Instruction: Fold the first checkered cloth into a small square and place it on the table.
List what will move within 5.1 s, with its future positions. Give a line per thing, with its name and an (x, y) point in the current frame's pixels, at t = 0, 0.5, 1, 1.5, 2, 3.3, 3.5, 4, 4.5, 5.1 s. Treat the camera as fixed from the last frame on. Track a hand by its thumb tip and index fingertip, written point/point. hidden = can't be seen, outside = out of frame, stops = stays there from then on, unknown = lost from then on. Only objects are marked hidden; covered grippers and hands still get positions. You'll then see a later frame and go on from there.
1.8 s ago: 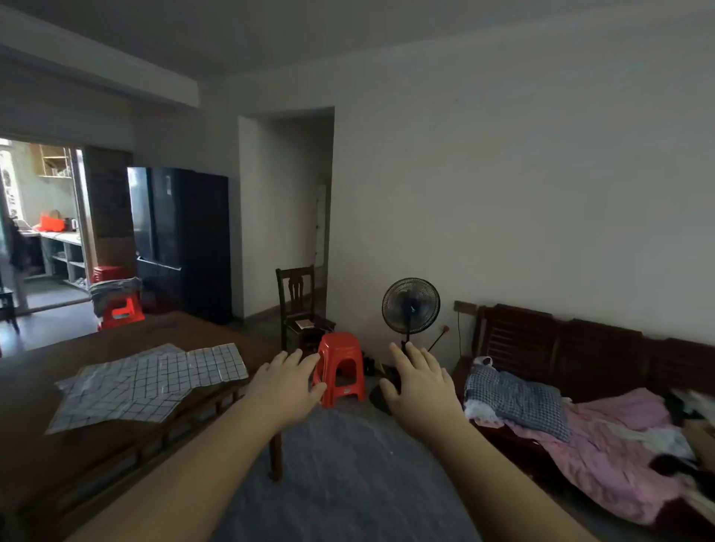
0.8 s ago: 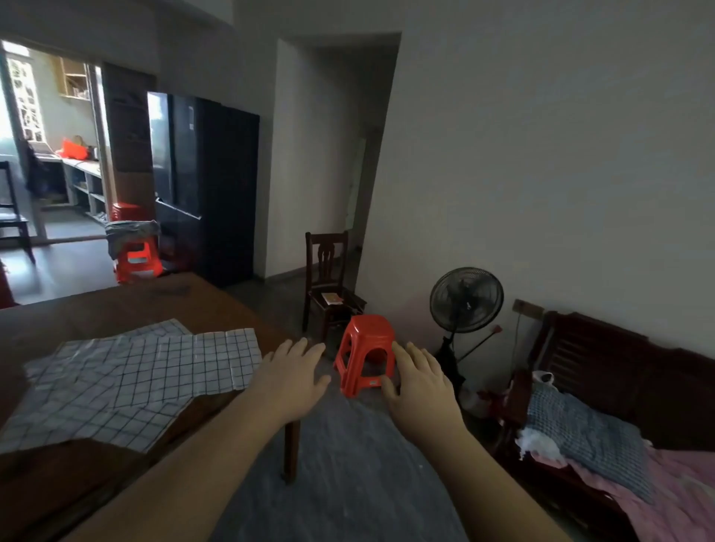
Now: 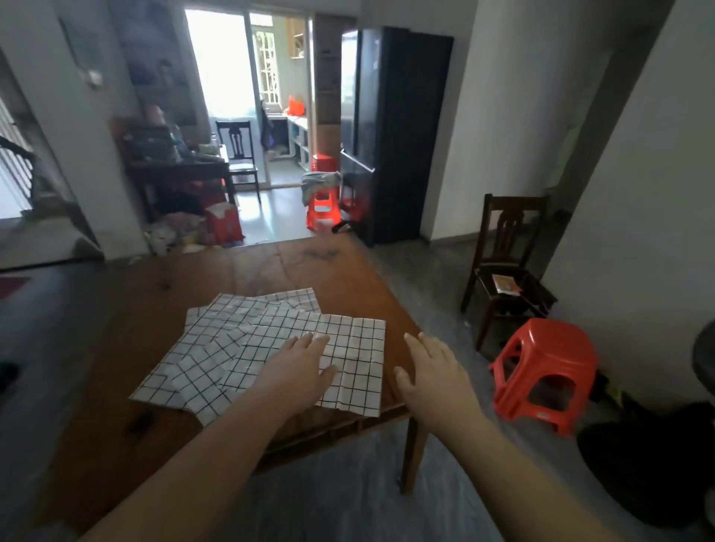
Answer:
white checkered cloth: (311, 356) (311, 356) (307, 351) (310, 350) (299, 350) (307, 356) (306, 360) (307, 350) (305, 340) (311, 348)
left hand: (337, 363)/(327, 328) (293, 376)/(280, 356) (282, 370)/(280, 355) (272, 373)/(274, 356) (254, 354)/(255, 341) (291, 428)/(294, 428) (284, 431)/(289, 432) (272, 383)/(271, 387) (249, 323)/(253, 316) (262, 318)/(261, 308)
right hand: (397, 364)/(408, 330) (336, 356)/(340, 335) (317, 370)/(311, 353) (304, 379)/(299, 361) (279, 371)/(272, 357) (391, 384)/(388, 386) (381, 401)/(372, 383) (374, 369)/(368, 367) (346, 306)/(344, 308) (337, 301)/(337, 303)

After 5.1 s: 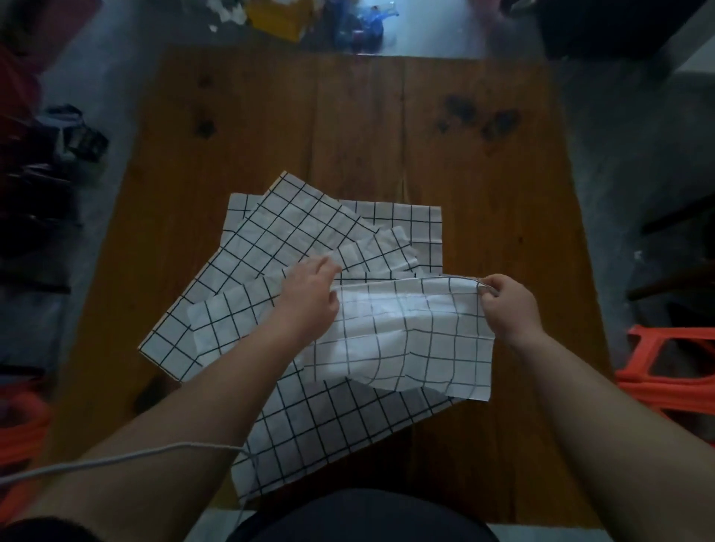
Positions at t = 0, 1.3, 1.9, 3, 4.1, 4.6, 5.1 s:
white checkered cloth: (404, 335) (403, 331) (395, 343) (386, 338) stops
left hand: (335, 291)/(339, 262) (314, 352)/(313, 357) (303, 370)/(291, 356) (352, 427)/(365, 389) (323, 425)/(339, 386) (339, 403)/(349, 373) (382, 410)/(394, 389)
right hand: (483, 287)/(479, 283) (506, 376)/(503, 376) (491, 390)/(500, 383) (386, 437)/(386, 394) (424, 432)/(431, 392) (459, 412)/(454, 391) (456, 408)/(455, 403)

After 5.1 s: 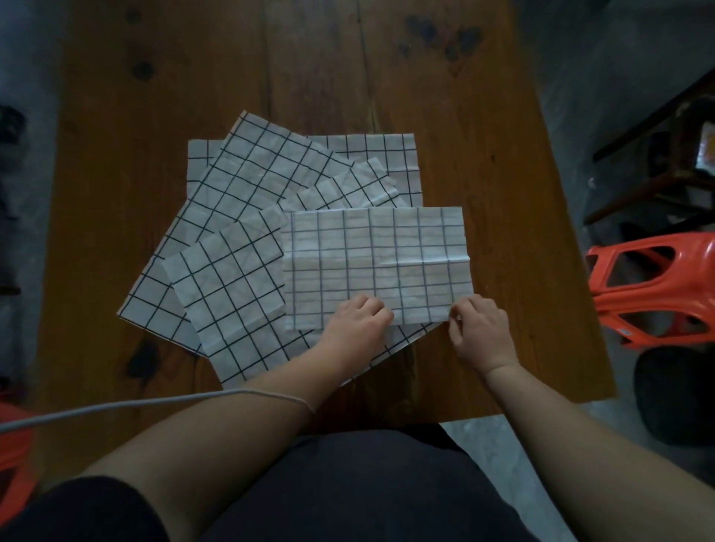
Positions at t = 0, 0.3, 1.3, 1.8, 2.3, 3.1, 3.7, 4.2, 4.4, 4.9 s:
white checkered cloth: (378, 266) (375, 266) (371, 282) (363, 303) (352, 324) (345, 312) (347, 309) (339, 309) stops
left hand: (382, 334)/(390, 313) (382, 328)/(391, 314) (422, 348)/(429, 315) (390, 371)/(407, 349) (338, 407)/(326, 384) (290, 328)/(271, 304) (352, 385)/(342, 340) (318, 397)/(308, 356) (312, 401)/(296, 359) (328, 398)/(320, 354)
right hand: (451, 320)/(449, 317) (450, 327)/(445, 318) (430, 354)/(435, 350) (452, 344)/(426, 314) (439, 355)/(420, 347) (388, 274)/(389, 266) (372, 379)/(358, 344) (412, 374)/(404, 333) (404, 367)/(399, 326) (391, 372)/(378, 335)

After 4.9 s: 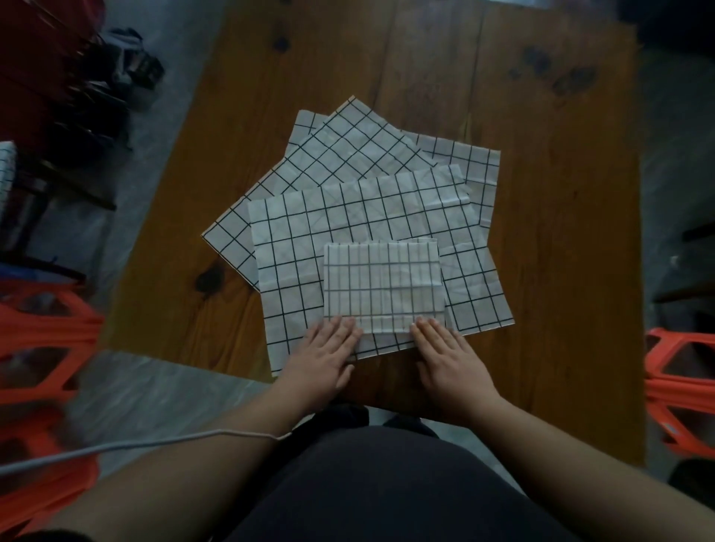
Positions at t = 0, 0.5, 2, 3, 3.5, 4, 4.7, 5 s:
white checkered cloth: (383, 286) (383, 286) (449, 317) (584, 388) (603, 366) (606, 373) (620, 383) (628, 396)
left hand: (354, 361)/(358, 322) (360, 335)/(368, 319) (457, 265)/(461, 270) (536, 314)/(553, 318) (540, 321)/(547, 319) (609, 326)/(621, 337) (587, 336)/(609, 345) (575, 342)/(583, 342)
right hand: (418, 358)/(415, 322) (414, 333)/(407, 318) (502, 290)/(456, 296) (667, 337)/(634, 326) (674, 345)/(677, 345) (641, 360)/(636, 344) (649, 342)/(632, 344) (674, 334)/(653, 352)

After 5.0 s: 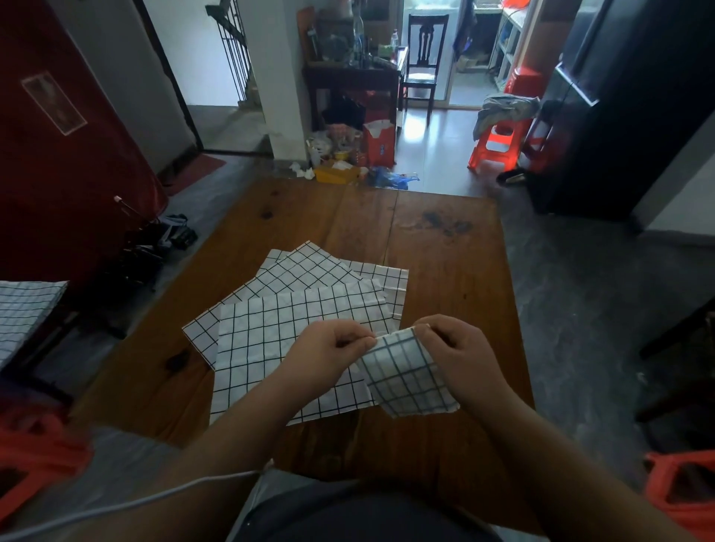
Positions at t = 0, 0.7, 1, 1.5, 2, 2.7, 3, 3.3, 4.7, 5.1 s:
white checkered cloth: (407, 373) (408, 378) (404, 375) (401, 373) (412, 366) (381, 331) (399, 372) (366, 339) (404, 341) (400, 363)
left hand: (370, 339)/(378, 340) (402, 341)/(396, 346) (370, 347)/(370, 352) (365, 334)/(361, 334) (420, 312)/(409, 320) (371, 280)/(372, 290) (400, 307)/(399, 314) (355, 275)/(357, 285) (382, 323)/(369, 294) (384, 333)/(388, 329)
right hand: (418, 326)/(408, 337) (416, 334)/(408, 350) (418, 337)/(408, 344) (421, 327)/(414, 343) (417, 317)/(415, 337) (440, 340)/(431, 332) (400, 330)/(393, 346) (424, 362)/(415, 376) (436, 335)/(438, 315) (435, 346)/(427, 337)

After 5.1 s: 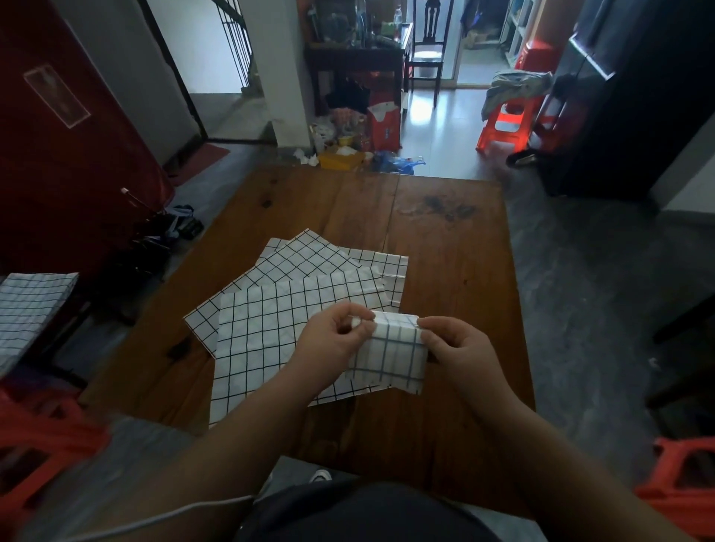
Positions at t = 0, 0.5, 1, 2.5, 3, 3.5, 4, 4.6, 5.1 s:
white checkered cloth: (389, 351) (361, 356) (293, 359) outside outside outside outside (673, 101) (569, 59)
left hand: (373, 321)/(376, 318) (343, 329)/(342, 331) (294, 320)/(293, 324) outside outside outside outside (657, 107)/(653, 108) (558, 64)/(557, 63)
right hand: (425, 334)/(417, 325) (392, 337)/(388, 341) (301, 326)/(301, 339) outside outside outside outside (689, 101)/(685, 104) (578, 61)/(578, 62)

